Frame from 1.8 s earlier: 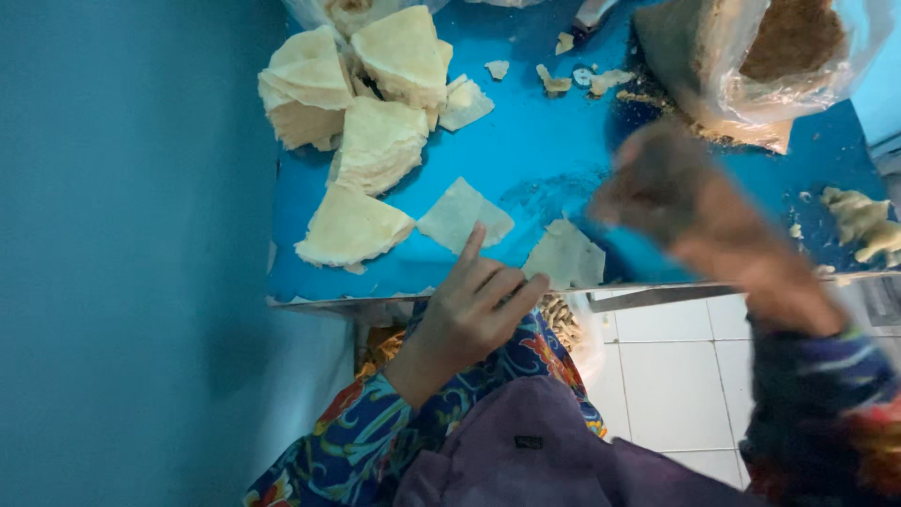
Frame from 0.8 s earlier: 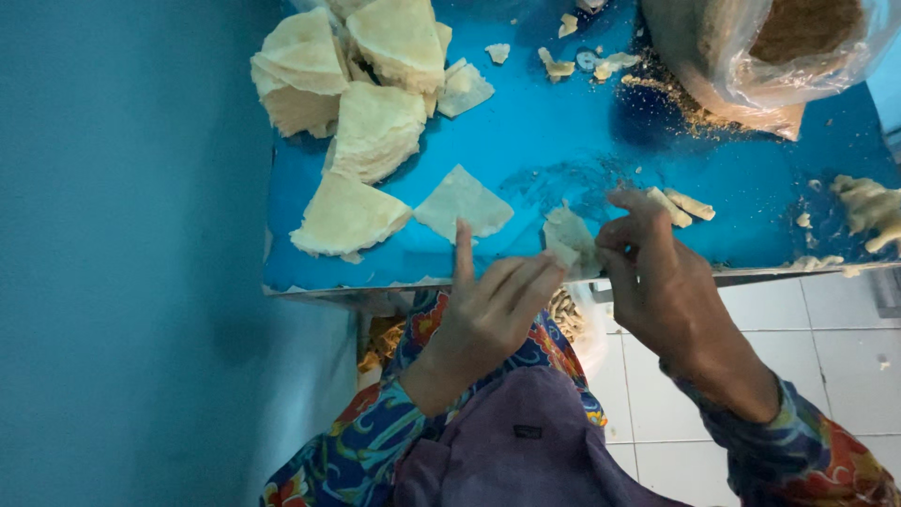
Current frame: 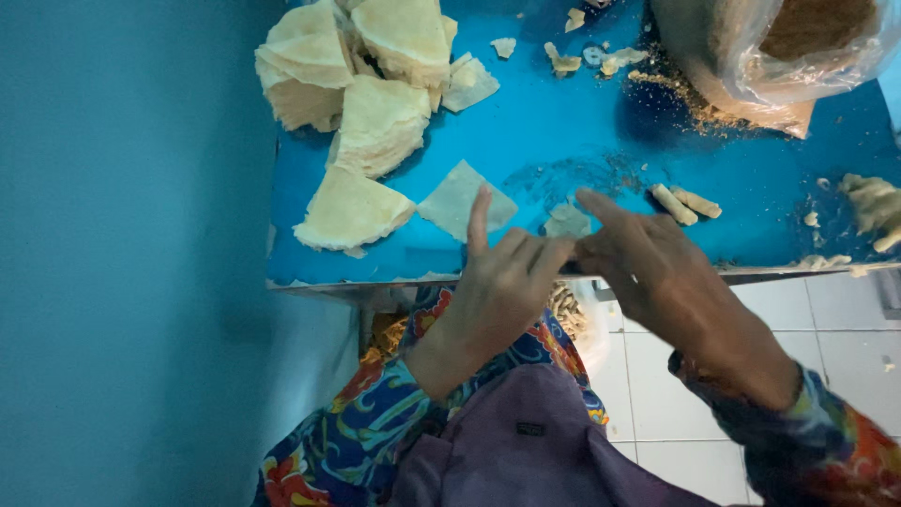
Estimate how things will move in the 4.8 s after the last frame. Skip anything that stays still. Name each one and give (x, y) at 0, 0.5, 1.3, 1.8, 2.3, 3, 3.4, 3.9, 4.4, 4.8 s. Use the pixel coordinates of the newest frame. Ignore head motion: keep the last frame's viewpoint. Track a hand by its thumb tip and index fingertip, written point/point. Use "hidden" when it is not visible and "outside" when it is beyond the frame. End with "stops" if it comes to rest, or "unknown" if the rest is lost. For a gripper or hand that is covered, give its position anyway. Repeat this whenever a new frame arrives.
thin pastry wrapper: (569, 230) (568, 226) (571, 223) (568, 220) (560, 212) hidden hidden (677, 204) (677, 204) hidden
thin pastry wrapper: (465, 201) (465, 201) (465, 201) (465, 201) (485, 207) (600, 227) (574, 230) (571, 227) (571, 227) (563, 233)
left hand: (555, 256)/(565, 242) (552, 253)/(550, 261) (545, 247)/(551, 240) (574, 246)/(556, 189) (450, 186)/(449, 189) (588, 225)/(603, 179) (541, 237)/(549, 183) (536, 282)/(544, 254) (529, 282)/(550, 255) (527, 284)/(544, 256)
right hand: (593, 263)/(587, 187) (605, 268)/(591, 203) (601, 233)/(583, 175) (616, 264)/(589, 188) (569, 219)/(587, 157) (619, 229)/(639, 144) (674, 218)/(712, 140) unknown

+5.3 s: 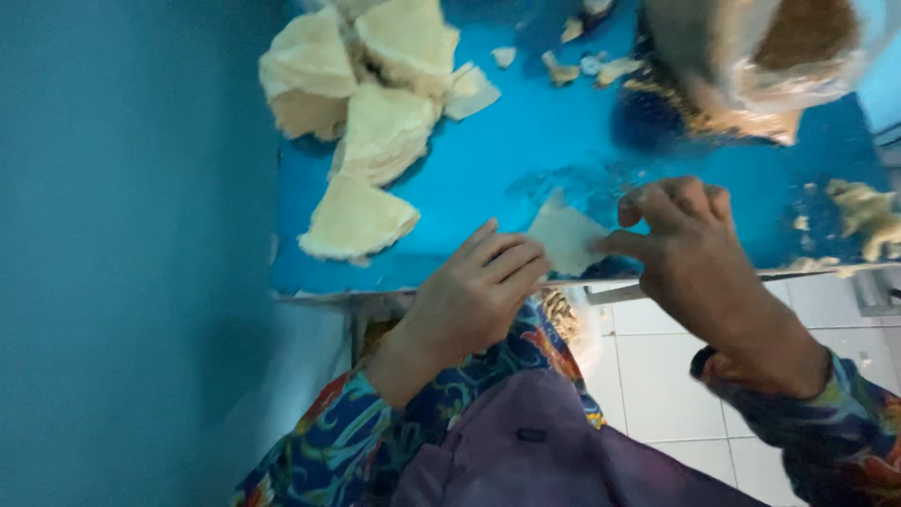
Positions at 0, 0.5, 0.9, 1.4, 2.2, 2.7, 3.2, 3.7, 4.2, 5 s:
thin pastry wrapper: (567, 237) (573, 235) (573, 235) (573, 235) (565, 233) (576, 234) (565, 222) (561, 212) (562, 219) (561, 223)
left hand: (530, 287)/(543, 262) (547, 245)/(539, 241) (529, 248)/(537, 236) (540, 255)/(541, 245) (536, 253)/(537, 245) (553, 265)/(552, 247) (549, 257)/(556, 250) (553, 244)/(555, 241) (546, 214)/(546, 215) (570, 267)/(547, 214)
right hand: (644, 252)/(596, 236) (775, 20)/outside (722, 40)/(735, 2) (750, 37)/outside (620, 258)/(593, 234) (623, 242)/(622, 194) (601, 272)/(591, 201) (595, 237)/(573, 170) (580, 220)/(565, 142) (610, 265)/(585, 207)

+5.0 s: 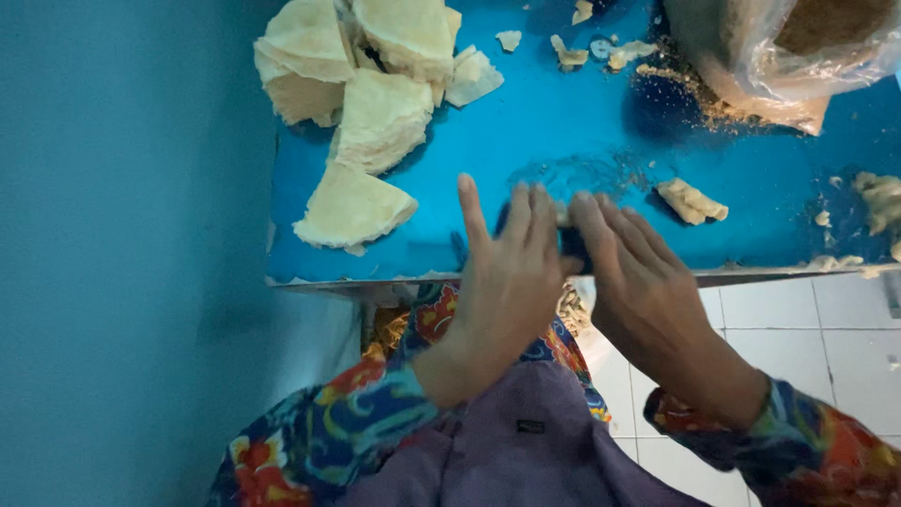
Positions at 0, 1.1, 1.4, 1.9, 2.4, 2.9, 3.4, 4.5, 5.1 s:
bunch of small pastry rolls: (693, 201) (696, 202) (743, 295) hidden hidden hidden hidden hidden hidden
thin stack of wedge-shaped wrappers: (353, 207) (353, 207) (353, 207) (353, 207) (353, 207) (353, 207) (353, 207) (367, 208) (429, 272)
torn wrapper scrap: (473, 76) (473, 76) (473, 76) (473, 76) (473, 76) (473, 76) (525, 135) (479, 89) (479, 89)
left hand: (569, 260)/(546, 205) (529, 205)/(519, 168) (528, 205)/(522, 172) (529, 204)/(525, 175) (534, 212)/(528, 172) (517, 214)/(518, 182) (493, 136)/(458, 90) (360, 223)/(330, 204) (325, 234)/(373, 152)
right hand: (610, 258)/(583, 198) (694, 217)/(697, 172) (762, 293)/(738, 250) (625, 307)/(621, 296) (633, 361)/(637, 345) (532, 130)/(539, 50) (544, 96)/(531, 14) (391, 206)/(350, 136) (461, 277)/(455, 174)

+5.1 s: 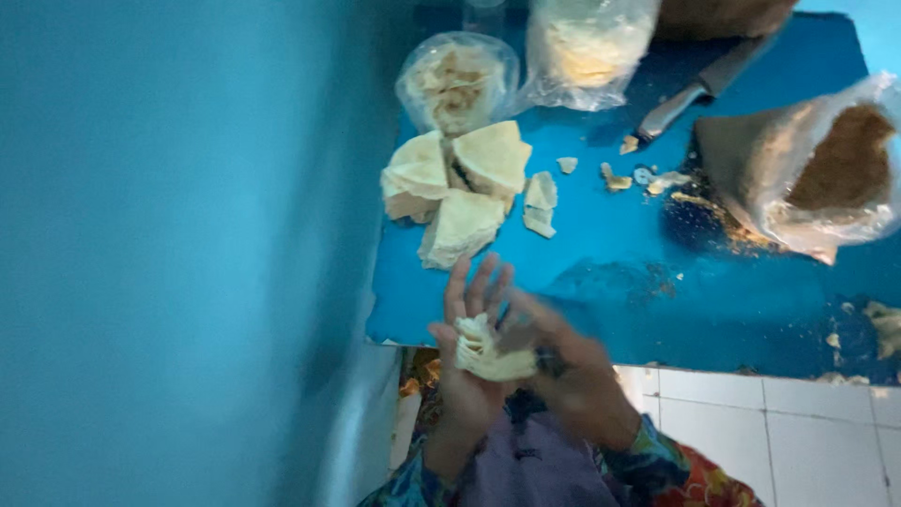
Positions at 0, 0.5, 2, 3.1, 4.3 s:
thin stack of wedge-shaped wrappers: (493, 352) (524, 362) (593, 337) (560, 311) (564, 321)
left hand: (431, 327)/(463, 262) (491, 293)/(532, 231) (523, 308)/(560, 292) (541, 313)/(540, 303) (557, 318)/(552, 305)
right hand: (517, 361)/(522, 286) (565, 345)/(574, 313) (622, 323)/(632, 236) (582, 325)/(604, 262) (591, 328)/(598, 285)

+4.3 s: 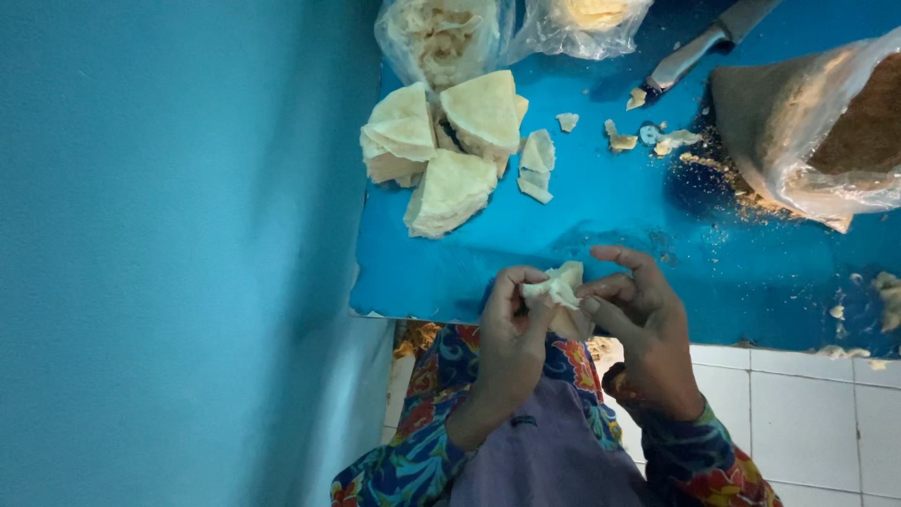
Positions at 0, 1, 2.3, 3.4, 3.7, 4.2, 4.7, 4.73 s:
thin stack of wedge-shaped wrappers: (559, 294) (556, 304) (470, 262) stops
thin pastry wrapper: hidden (603, 299) (627, 294) (627, 294) (627, 294) (627, 294) (618, 289) (618, 289)
left hand: (552, 293)/(546, 278) (538, 291)/(533, 281) (592, 326)/(599, 311) (602, 298)/(601, 290) (575, 296)/(598, 285) (589, 305)/(596, 302) (578, 300)/(588, 303) (579, 300)/(590, 303)
right hand: (587, 303)/(596, 256) (633, 280)/(633, 250) (870, 356)/(833, 322) (872, 153)/(879, 122) (794, 136)/(863, 63) (847, 148)/outside (645, 314)/(633, 276) (649, 315)/(639, 278)

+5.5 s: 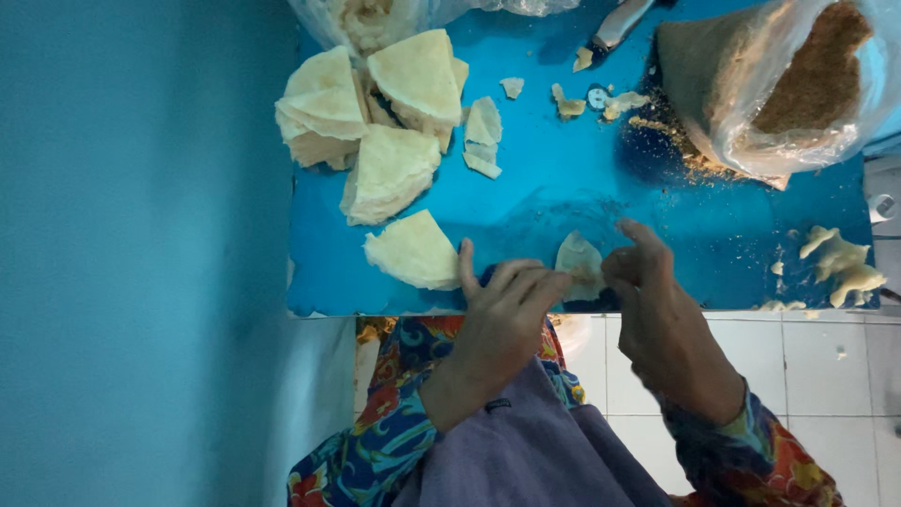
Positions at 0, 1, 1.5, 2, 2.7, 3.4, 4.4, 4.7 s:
thin stack of wedge-shaped wrappers: (414, 252) (414, 252) (414, 252) (414, 252) (414, 252) (442, 256) (499, 247) (492, 263)
thin pastry wrapper: (580, 268) (577, 256) (581, 261) (578, 255) (663, 252) stops
left hand: (547, 295)/(564, 279) (567, 284)/(567, 274) (569, 257)/(561, 256) (558, 276)/(563, 270) (543, 246)/(520, 187) (433, 234)/(422, 221) (501, 265)/(492, 219) (490, 272)/(484, 224)
right hand: (619, 291)/(634, 227) (602, 283)/(608, 217) (596, 266)/(603, 178) (602, 286)/(591, 217) (617, 268)/(611, 194) (458, 307)/(471, 231) (522, 265)/(554, 210) (537, 255)/(558, 211)

